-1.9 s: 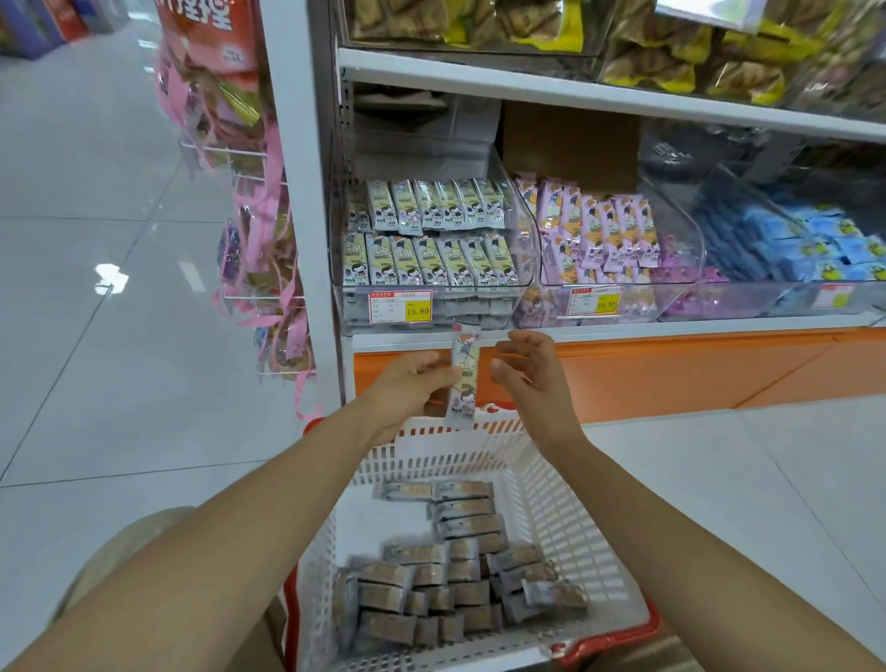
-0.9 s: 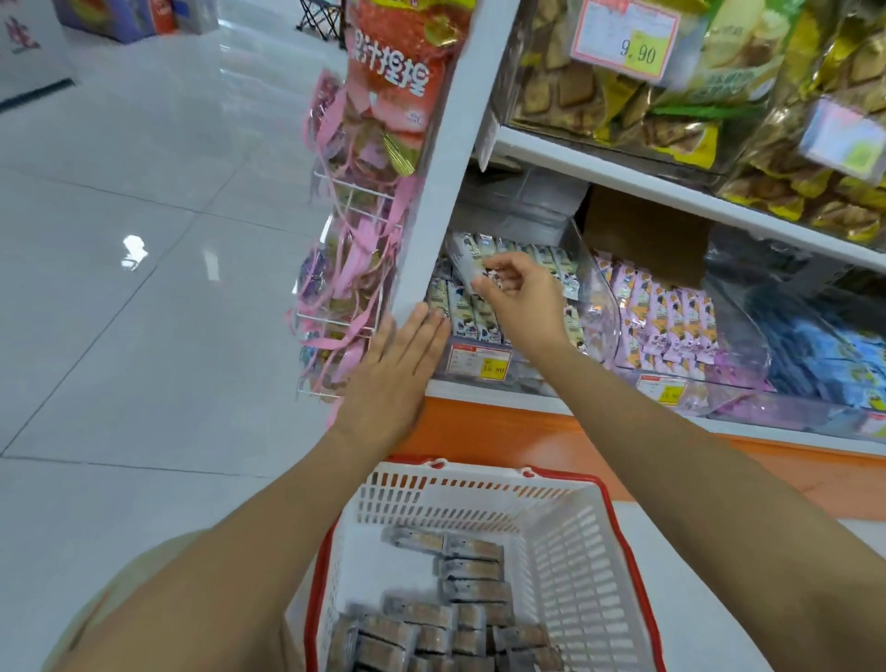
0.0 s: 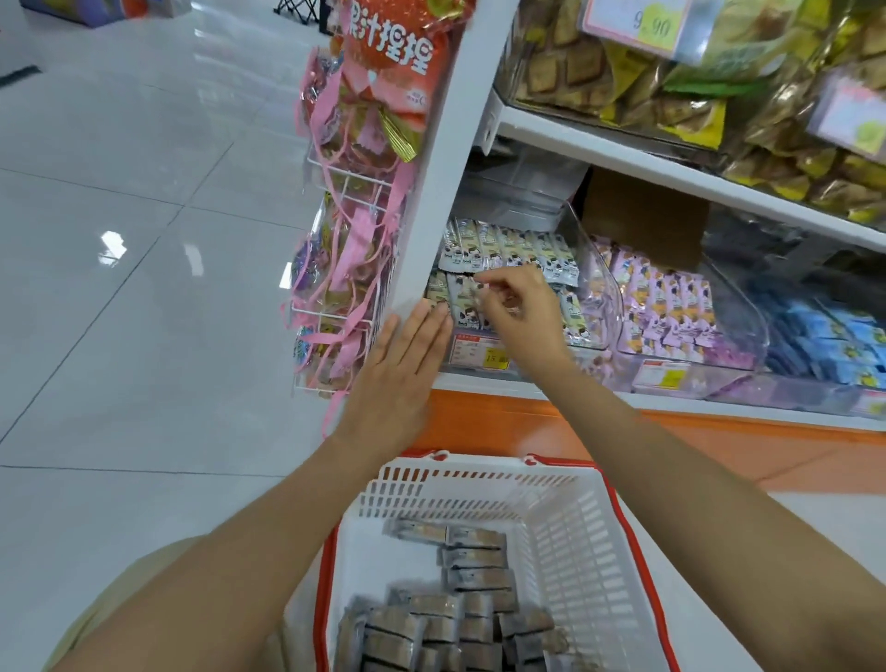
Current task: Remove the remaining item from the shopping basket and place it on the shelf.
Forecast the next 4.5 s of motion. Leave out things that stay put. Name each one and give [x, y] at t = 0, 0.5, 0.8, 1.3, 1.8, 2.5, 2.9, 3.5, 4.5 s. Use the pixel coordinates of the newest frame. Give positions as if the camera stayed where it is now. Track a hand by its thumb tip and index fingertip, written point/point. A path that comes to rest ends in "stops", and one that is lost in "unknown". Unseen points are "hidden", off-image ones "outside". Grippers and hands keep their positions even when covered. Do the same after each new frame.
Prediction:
green and white snack packet: [475, 536] [475, 536] [475, 536] [477, 534] [463, 530] [470, 532] [490, 502] [512, 460] [535, 420]
left hand: [413, 382]/[444, 317] [418, 487]/[440, 435] [395, 499]/[429, 445] [404, 497]/[431, 444] [409, 498]/[434, 443] [408, 499]/[431, 444] [461, 480]/[464, 469] [511, 470]/[507, 454] [547, 432]/[543, 420]
right hand: [486, 291]/[478, 281] [505, 481]/[495, 471] [489, 540]/[484, 525] [458, 555]/[454, 539] [464, 550]/[466, 525] [487, 525]/[497, 531] [513, 495]/[532, 490] [538, 478]/[544, 455] [573, 419]/[583, 395]

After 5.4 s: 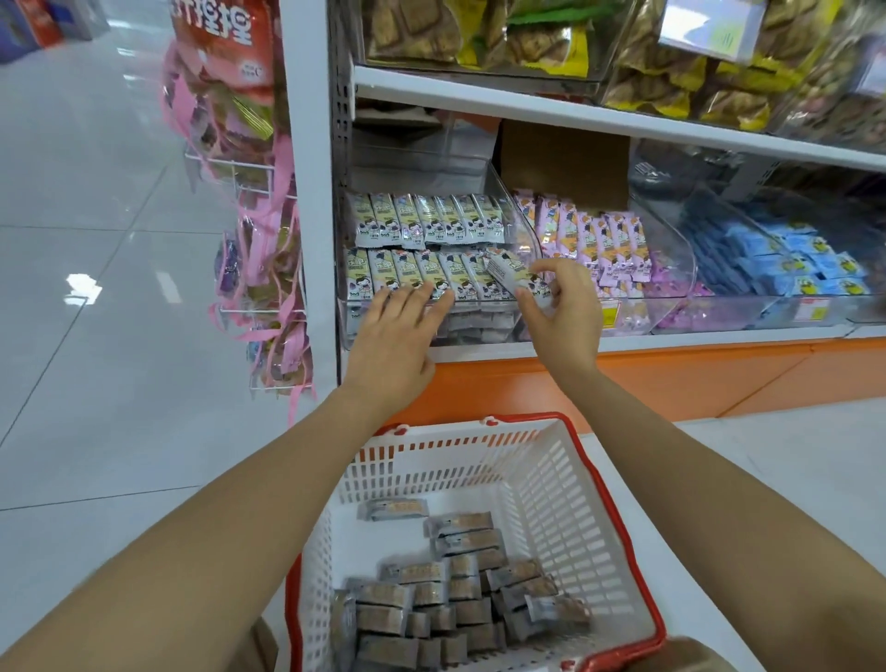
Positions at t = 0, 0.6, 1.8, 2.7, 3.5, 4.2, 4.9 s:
green and white snack packet: [460, 524] [460, 524] [462, 521] [456, 456] [496, 275] [491, 267] [491, 267]
left hand: [426, 347]/[448, 283] [428, 353]/[446, 287] [357, 486]/[373, 427] [423, 474]/[425, 428] [408, 352]/[424, 289] [410, 370]/[429, 304] [349, 480]/[366, 427]
right hand: [521, 286]/[532, 271] [516, 290]/[520, 261] [430, 541]/[430, 528] [469, 465]/[471, 447] [517, 283]/[520, 272] [481, 311]/[481, 288] [421, 503]/[415, 481]

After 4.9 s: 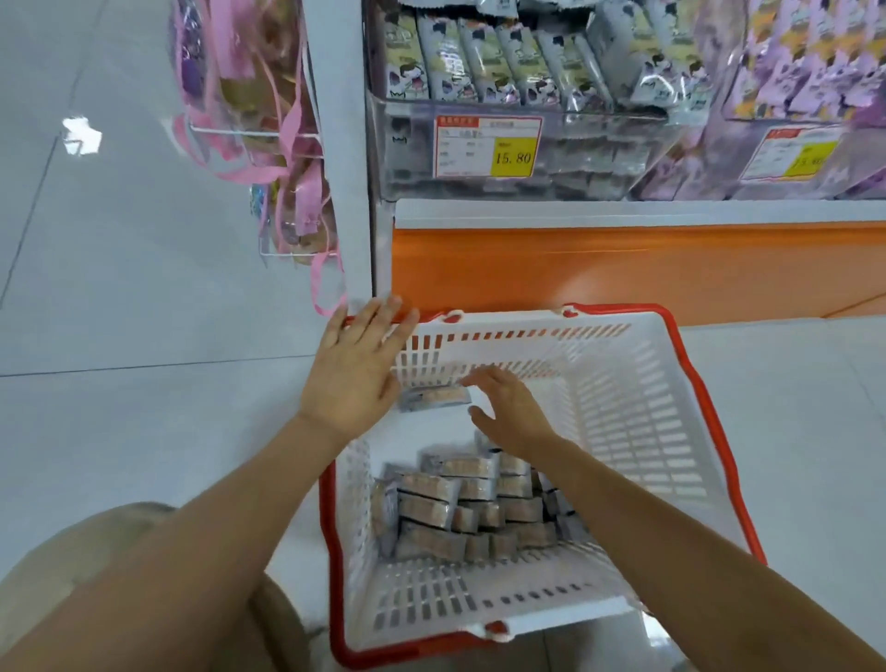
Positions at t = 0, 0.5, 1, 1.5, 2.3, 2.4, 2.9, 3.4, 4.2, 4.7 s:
green and white snack packet: [436, 398] [431, 406] [453, 419] [483, 373] [623, 157] [655, 92] [585, 67] [597, 66] stops
green and white snack packet: [487, 441] [487, 441] [487, 441] [487, 441] [487, 441] [487, 441] [487, 441] [487, 441] [505, 426] [519, 418]
left hand: [388, 375]/[407, 313] [388, 372]/[407, 311] [387, 372]/[407, 311] [473, 370]/[478, 338] [497, 196]/[514, 105] [488, 203]/[515, 87] [473, 226]/[517, 90] [456, 331]/[484, 253] [425, 367]/[440, 300] [432, 367]/[442, 298]
right hand: [471, 403]/[464, 377] [446, 423]/[449, 390] [470, 419]/[465, 408] [504, 364]/[512, 341] [650, 231]/[686, 185] [676, 173]/[712, 129] [590, 77]/[613, 59] [571, 296]/[572, 277] [522, 445]/[515, 433] [527, 439]/[520, 418]

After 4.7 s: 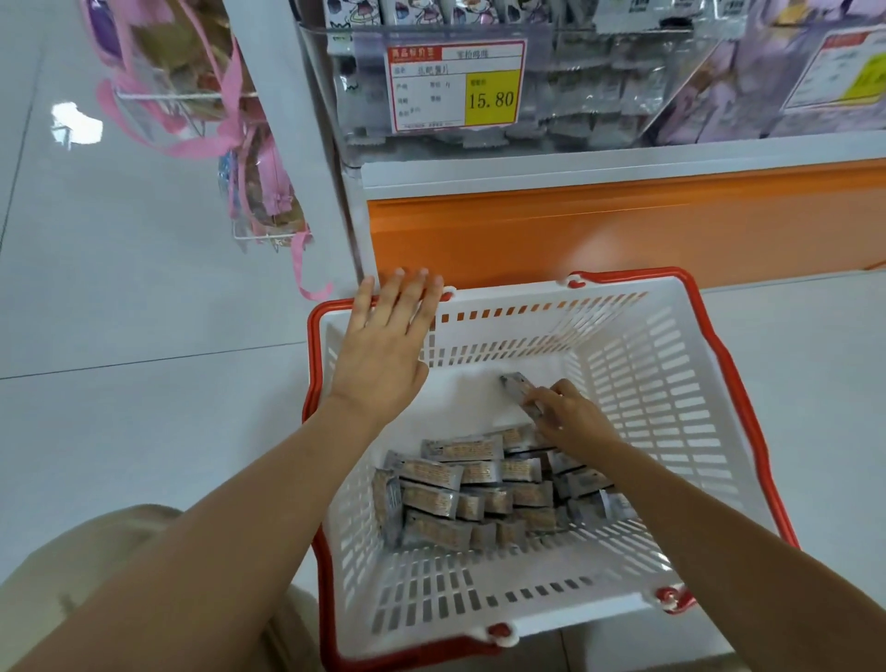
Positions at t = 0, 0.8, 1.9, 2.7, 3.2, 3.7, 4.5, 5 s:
green and white snack packet: [527, 398] [572, 360] outside outside stops
green and white snack packet: [515, 438] [515, 438] [515, 438] [515, 438] [515, 438] [510, 419] [535, 328] [535, 227]
left hand: [427, 351]/[432, 275] [562, 335]/[585, 323] [453, 180]/outside [426, 334]/[435, 254] [395, 366]/[404, 291] [395, 365]/[404, 293] [523, 320]/[540, 329] [490, 237]/[511, 222]
right hand: [537, 420]/[529, 398] [607, 319]/[624, 276] outside [539, 352]/[529, 327] [525, 440]/[516, 411] [509, 425]/[512, 402] [555, 296]/[574, 258] [543, 293]/[568, 246]

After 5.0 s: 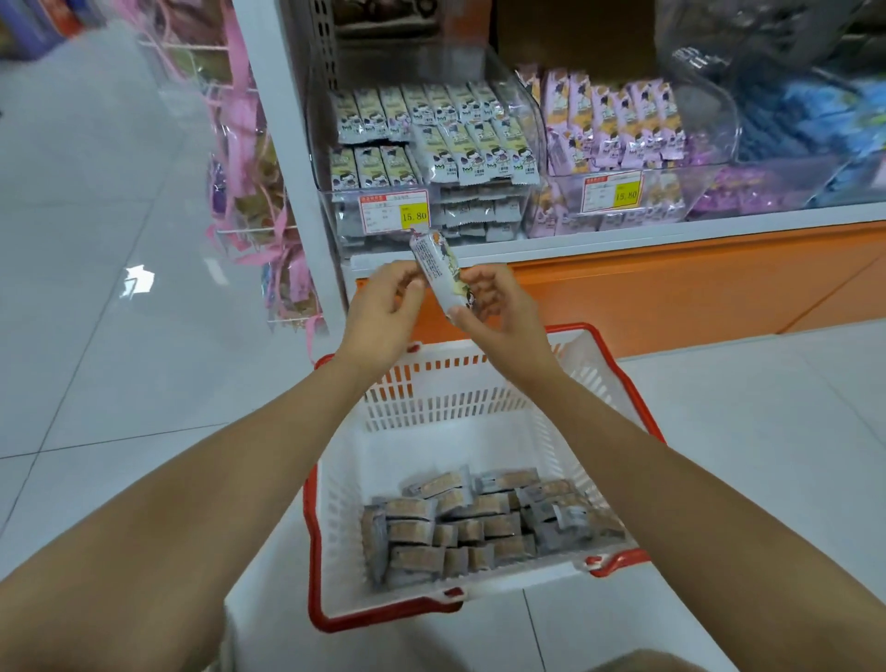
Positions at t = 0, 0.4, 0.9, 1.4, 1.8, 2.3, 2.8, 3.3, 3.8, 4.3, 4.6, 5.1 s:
green and white snack packet: [442, 273] [426, 170] [407, 159] [418, 157] stops
green and white snack packet: [436, 484] [436, 484] [436, 484] [436, 484] [436, 484] [429, 475] [436, 376] [446, 275] [428, 134] [373, 157] [374, 156] [384, 160]
left hand: [418, 280]/[432, 274] [382, 254]/[384, 178] [374, 257]/[383, 188] [401, 333]/[426, 281] [389, 378]/[400, 325] [394, 378]/[401, 327] [431, 384]/[437, 338] [434, 265]/[436, 250] [359, 218]/[360, 158] [342, 266]/[343, 184] [340, 268]/[344, 184] [400, 341]/[420, 290]
right hand: [451, 309]/[461, 282] [437, 193]/[443, 170] [394, 159]/[409, 146] [463, 284]/[463, 270] [464, 438]/[469, 431] [452, 455]/[454, 456] [456, 363]/[455, 367] [460, 289]/[468, 254] [440, 170]/[452, 143] [361, 156]/[381, 148] [364, 155]/[373, 147] [466, 322]/[460, 315]

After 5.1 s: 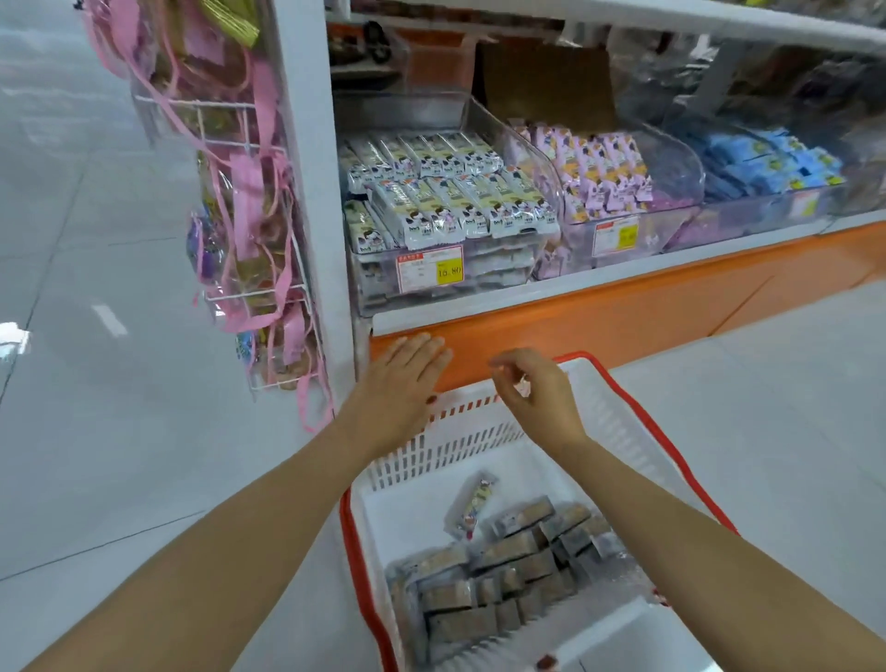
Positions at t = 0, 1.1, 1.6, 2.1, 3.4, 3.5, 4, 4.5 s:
green and white snack packet: [473, 504] [460, 492] [494, 426] [492, 218] [365, 219] stops
green and white snack packet: [522, 517] [522, 517] [522, 517] [522, 517] [522, 517] [522, 517] [515, 520] [503, 486]
left hand: [432, 398]/[447, 343] [412, 435]/[419, 381] [391, 402]/[405, 346] [359, 330]/[359, 256] [435, 405]/[462, 358] [435, 420]/[457, 364] [432, 440]/[445, 386] [434, 438]/[446, 384]
right hand: [500, 371]/[492, 365] [469, 509]/[464, 503] [514, 431]/[507, 416] [532, 238]/[530, 219] [514, 380]/[500, 367] [518, 414]/[506, 405] [523, 515]/[519, 516] [513, 513]/[502, 498]

